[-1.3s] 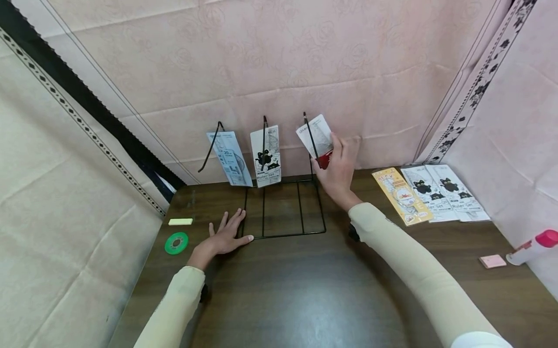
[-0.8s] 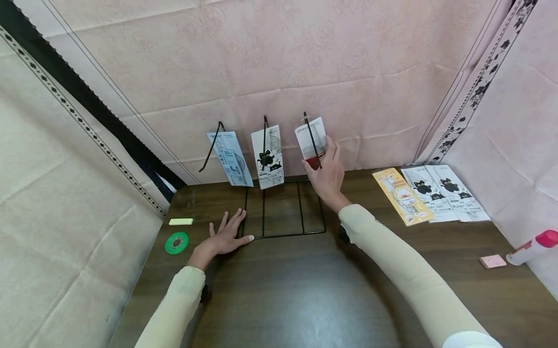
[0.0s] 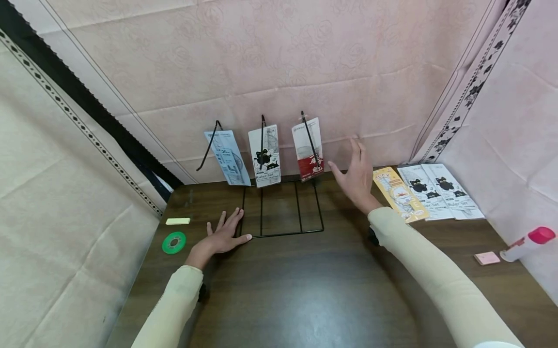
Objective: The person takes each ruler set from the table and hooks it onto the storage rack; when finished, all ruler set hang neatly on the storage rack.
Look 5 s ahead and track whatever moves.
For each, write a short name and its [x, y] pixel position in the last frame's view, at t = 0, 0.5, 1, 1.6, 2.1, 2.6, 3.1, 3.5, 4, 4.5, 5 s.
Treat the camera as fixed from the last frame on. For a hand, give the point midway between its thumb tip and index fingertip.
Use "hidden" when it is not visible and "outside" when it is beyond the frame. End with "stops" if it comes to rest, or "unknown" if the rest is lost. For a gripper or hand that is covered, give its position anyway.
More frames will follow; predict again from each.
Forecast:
yellow ruler set pack: [399, 193] [399, 193] [399, 193] [397, 196] [395, 196] [393, 197] [388, 194] [380, 188] [368, 182] [342, 192] [315, 193]
right hand: [339, 150] [368, 157] [382, 178] [385, 187] [384, 190] [384, 189] [383, 188] [377, 181] [363, 178] [336, 187] [311, 190]

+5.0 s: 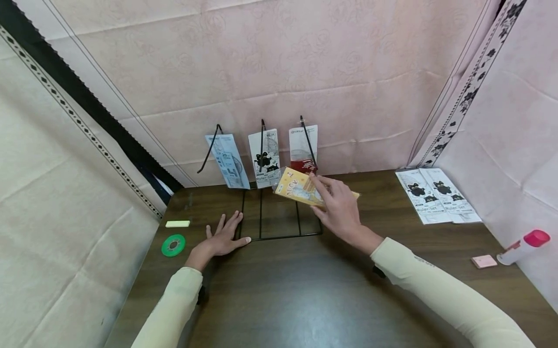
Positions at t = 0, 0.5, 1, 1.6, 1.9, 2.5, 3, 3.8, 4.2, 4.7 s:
yellow ruler set pack: [312, 190] [282, 194] [250, 192] [242, 190] [243, 186] [246, 180] [245, 170] [241, 159] [239, 165] [239, 165]
right hand: [309, 193] [279, 197] [248, 197] [238, 196] [238, 194] [240, 187] [240, 177] [237, 167] [238, 169] [257, 178]

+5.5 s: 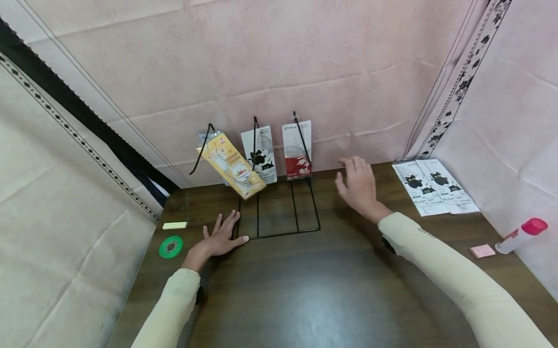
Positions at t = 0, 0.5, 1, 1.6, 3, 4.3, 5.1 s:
white ruler set pack with black cartoon: [419, 188] [419, 188] [419, 188] [416, 184] [408, 188] [402, 193] [395, 181]
right hand: [339, 166] [382, 160] [403, 171] [406, 182] [399, 180] [398, 186] [390, 177]

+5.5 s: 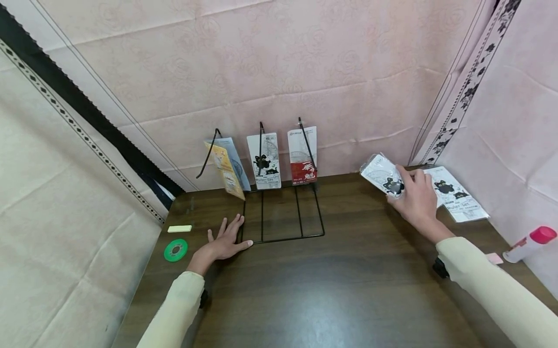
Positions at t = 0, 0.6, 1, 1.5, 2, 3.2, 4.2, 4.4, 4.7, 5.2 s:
white ruler set pack with black cartoon: [397, 183] [371, 188] [351, 190] [327, 188] [306, 187] [293, 187] [290, 178] [288, 174] [284, 170] [279, 167]
right hand: [391, 181] [364, 186] [346, 190] [323, 188] [302, 187] [291, 187] [289, 178] [286, 174] [282, 169] [277, 166]

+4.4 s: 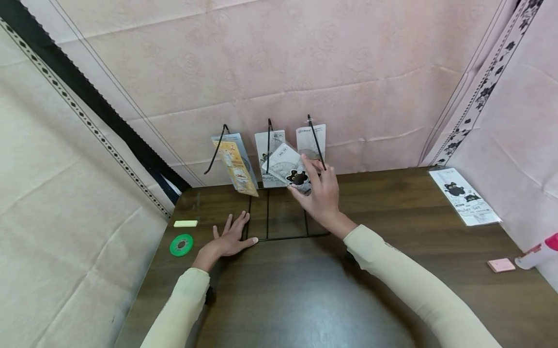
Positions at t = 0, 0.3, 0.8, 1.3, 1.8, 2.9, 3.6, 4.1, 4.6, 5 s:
white ruler set pack with black cartoon: [296, 172] [292, 168] [286, 165] [282, 165] [277, 168] stops
right hand: [294, 172] [290, 167] [285, 164] [281, 166] [284, 172] [349, 180] [403, 175] [425, 182] [444, 188] [444, 192]

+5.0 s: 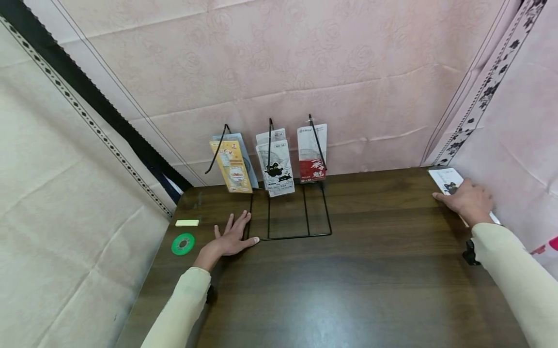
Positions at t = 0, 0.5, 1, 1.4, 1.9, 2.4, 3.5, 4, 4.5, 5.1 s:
white ruler set pack with black cartoon: [461, 195] [447, 197] [446, 198] [443, 191] [442, 176] [432, 167] [395, 161] [382, 171] [369, 180] [362, 176]
right hand: [447, 192] [443, 197] [440, 198] [438, 186] [436, 172] [426, 163] [391, 159] [379, 169] [366, 178] [361, 175]

